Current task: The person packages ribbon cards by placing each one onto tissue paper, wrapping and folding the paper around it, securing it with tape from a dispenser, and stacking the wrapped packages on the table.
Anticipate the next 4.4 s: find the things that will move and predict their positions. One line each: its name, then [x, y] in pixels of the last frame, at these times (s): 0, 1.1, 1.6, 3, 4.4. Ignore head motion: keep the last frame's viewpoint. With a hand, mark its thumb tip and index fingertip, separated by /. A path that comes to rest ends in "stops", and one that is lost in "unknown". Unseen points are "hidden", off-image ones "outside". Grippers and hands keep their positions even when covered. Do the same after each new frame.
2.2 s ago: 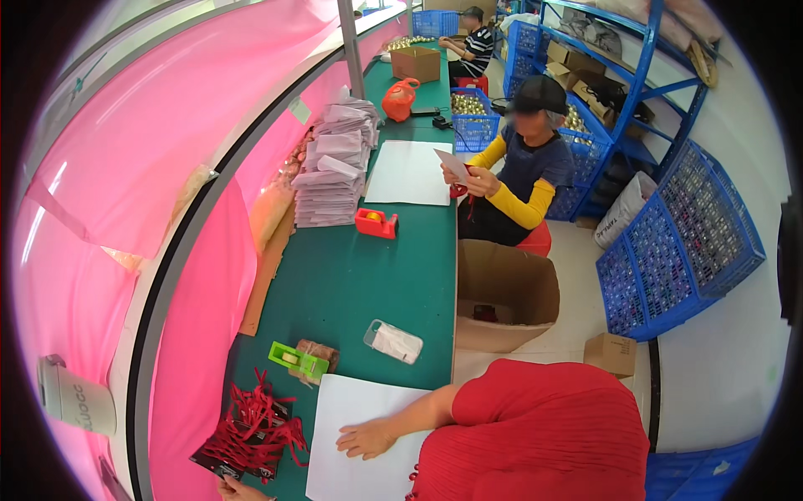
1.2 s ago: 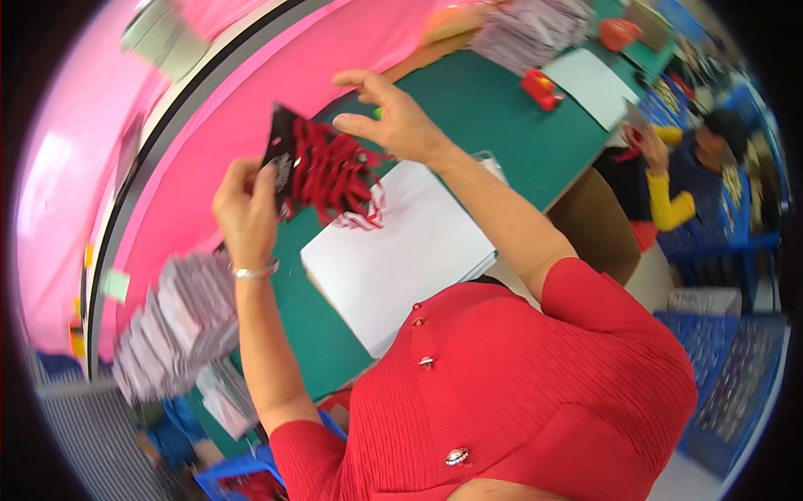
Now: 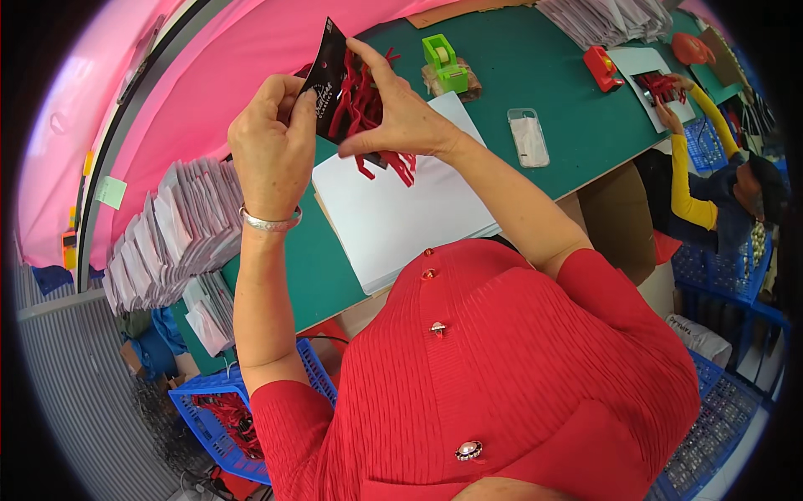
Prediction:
black card with red ribbons: [345, 94] [410, 142] [385, 204] [388, 203] [384, 193]
white tissue paper sheet: [408, 200] [408, 200] [408, 200] [410, 191] [410, 182]
left hand: [308, 92]/[306, 91] [310, 232]/[316, 235] [351, 226]/[351, 233] [360, 225]/[356, 221] [352, 220]/[348, 228]
right hand: [345, 150]/[351, 48] [427, 175]/[390, 117] [401, 230]/[354, 201] [440, 227]/[444, 216] [478, 157]/[489, 163]

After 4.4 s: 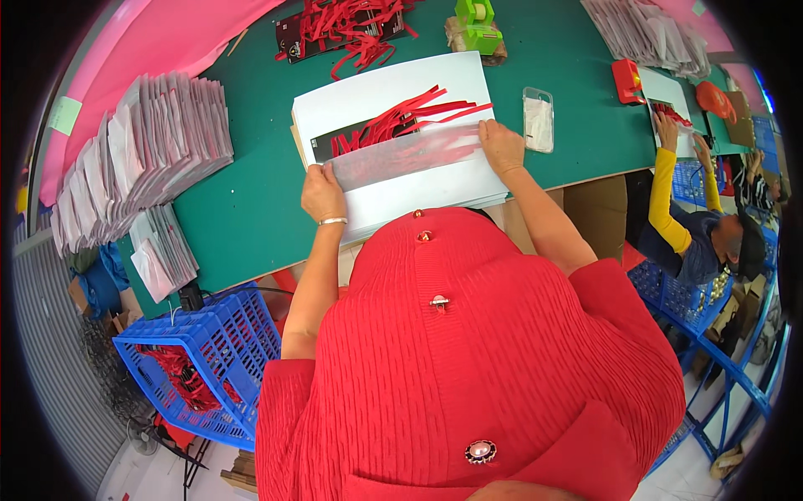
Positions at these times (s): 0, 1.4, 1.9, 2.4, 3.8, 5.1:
left hand: [328, 162]/[321, 170] [299, 170]/[316, 180] [328, 142]/[325, 134] [331, 168]/[331, 164] [340, 183]/[329, 171] [341, 182]/[331, 169]
right hand: [481, 123]/[490, 133] [376, 149]/[375, 132] [372, 151]/[372, 129] [496, 129]/[512, 113] [493, 80]/[505, 69] [482, 46]/[492, 52]

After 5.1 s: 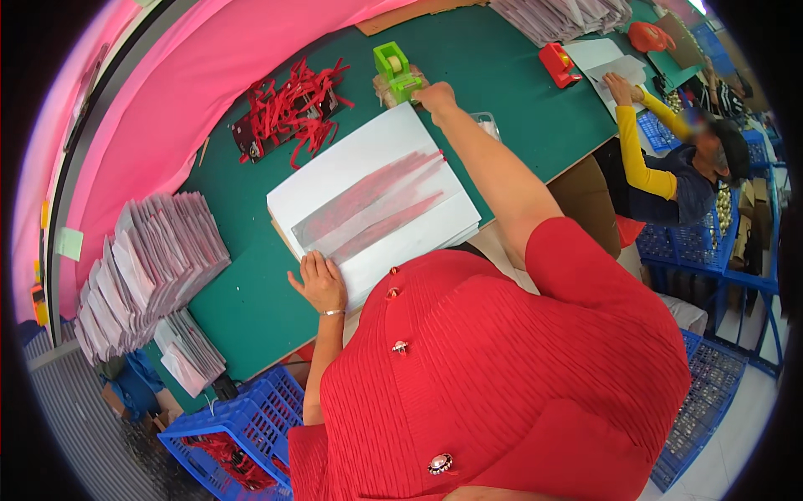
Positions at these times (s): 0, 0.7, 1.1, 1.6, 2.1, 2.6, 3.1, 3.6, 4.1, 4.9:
white tissue paper sheet: [370, 207] [370, 206] [369, 204] [375, 202] [364, 205] [340, 219] [336, 228] [341, 229] [324, 226] [134, 258]
left hand: [328, 260]/[315, 251] [327, 258]/[317, 251] [372, 253]/[363, 222] [369, 250]/[363, 222] [370, 253]/[363, 224] [332, 265]/[329, 252] [336, 244]/[325, 221] [342, 261]/[346, 261] [317, 232]/[311, 232] [121, 295]/[113, 290]
right hand: [411, 93]/[422, 93] [364, 223]/[371, 225] [364, 222]/[369, 227] [431, 180]/[434, 189] [386, 191]/[388, 178] [335, 246]/[334, 210] [342, 235]/[326, 198] [346, 241]/[328, 215] [323, 202]/[315, 179] [135, 218]/[141, 214]

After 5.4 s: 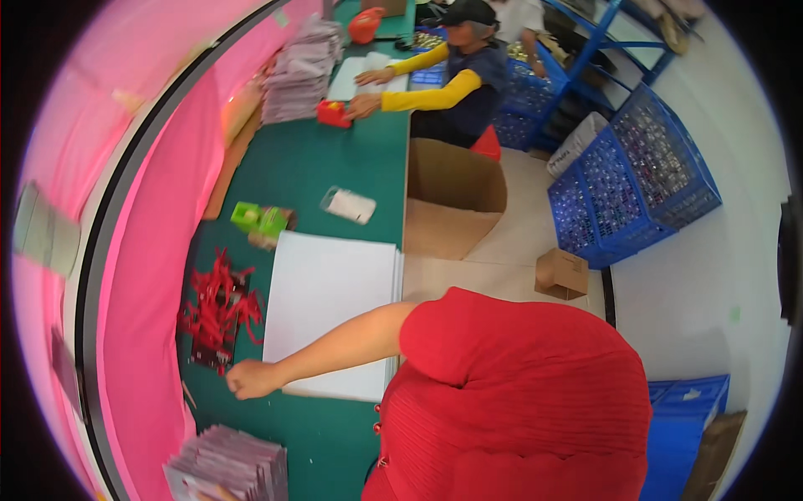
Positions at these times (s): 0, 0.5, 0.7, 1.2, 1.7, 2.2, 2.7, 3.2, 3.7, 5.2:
black card with red ribbons: hidden hidden hidden hidden hidden hidden hidden [202, 276] [202, 276] [176, 260]
green tape dispenser: [262, 222] [262, 222] [262, 222] [262, 222] [262, 222] [265, 234] [272, 203] stops
left hand: [217, 488]/[198, 489] [202, 383]/[169, 376] [278, 277]/[245, 266] [236, 336]/[182, 295] unknown
right hand: [242, 394]/[240, 387] [364, 253]/[365, 254] [382, 253]/[383, 256] [367, 265]/[367, 268] [299, 217]/[299, 207] [286, 222]/[285, 221] [303, 204]/[302, 202] [318, 250]/[314, 233] [313, 261]/[314, 244] [336, 305]/[318, 297]

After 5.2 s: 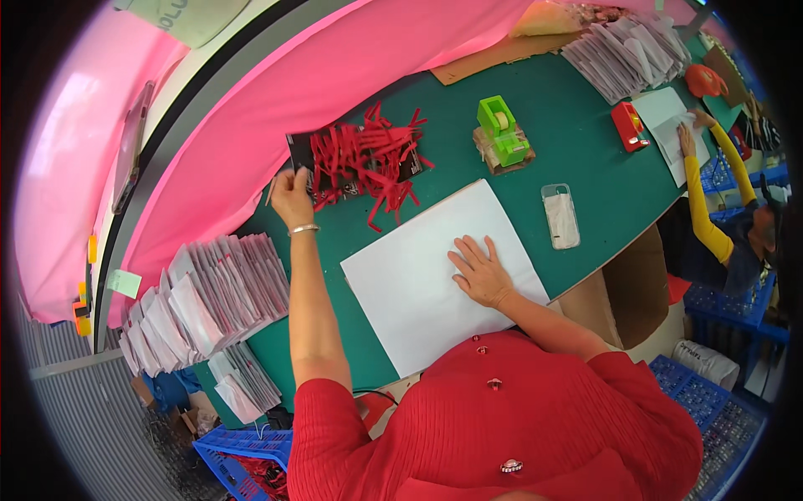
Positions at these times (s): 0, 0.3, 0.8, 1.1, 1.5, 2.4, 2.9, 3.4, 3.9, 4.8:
black card with red ribbons: [345, 157] [293, 216] [438, 381] [375, 361] [339, 397] [433, 280] [479, 225] [413, 312] [418, 300] [415, 306]
left hand: [303, 168]/[301, 175] [239, 168]/[238, 163] [329, 248]/[326, 243] [347, 267]/[343, 266] [303, 268]/[301, 264] [423, 244]/[409, 238] [308, 291]/[313, 286] [382, 314]/[383, 318] [378, 311]/[369, 314] [387, 319]/[383, 314]
right hand: [458, 277]/[453, 254] [457, 276]/[454, 255] [407, 240]/[395, 232] [416, 261]/[412, 259] [427, 334]/[415, 325] [425, 280]/[451, 165] [487, 260]/[474, 167] [435, 330]/[387, 297] [463, 264]/[468, 231] [457, 328]/[458, 320]

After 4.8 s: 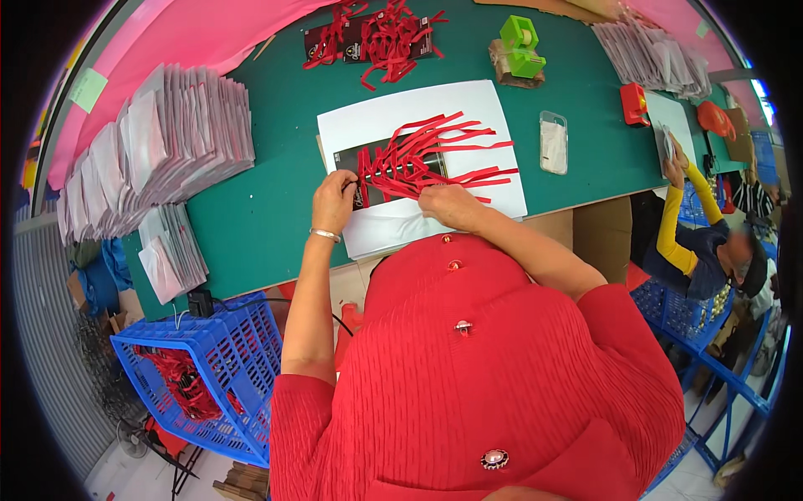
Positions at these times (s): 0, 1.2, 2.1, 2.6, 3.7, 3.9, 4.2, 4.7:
black card with red ribbons: [391, 172] [395, 153] [385, 155] [384, 155] [407, 158] stops
white tissue paper sheet: [423, 163] [425, 147] [420, 153] [419, 149] [428, 161] [419, 161] [425, 157] [426, 158]
left hand: [353, 187]/[350, 180] [359, 182]/[351, 181] [338, 199]/[332, 208] [351, 127]/[344, 131] [356, 188]/[356, 187] stops
right hand: [426, 216]/[429, 208] [507, 147]/[511, 148] [413, 159]/[410, 149] [407, 161]/[406, 152] [528, 153]/[529, 151] [466, 145]/[469, 124] [480, 154]/[494, 129] [525, 53]/[524, 55]

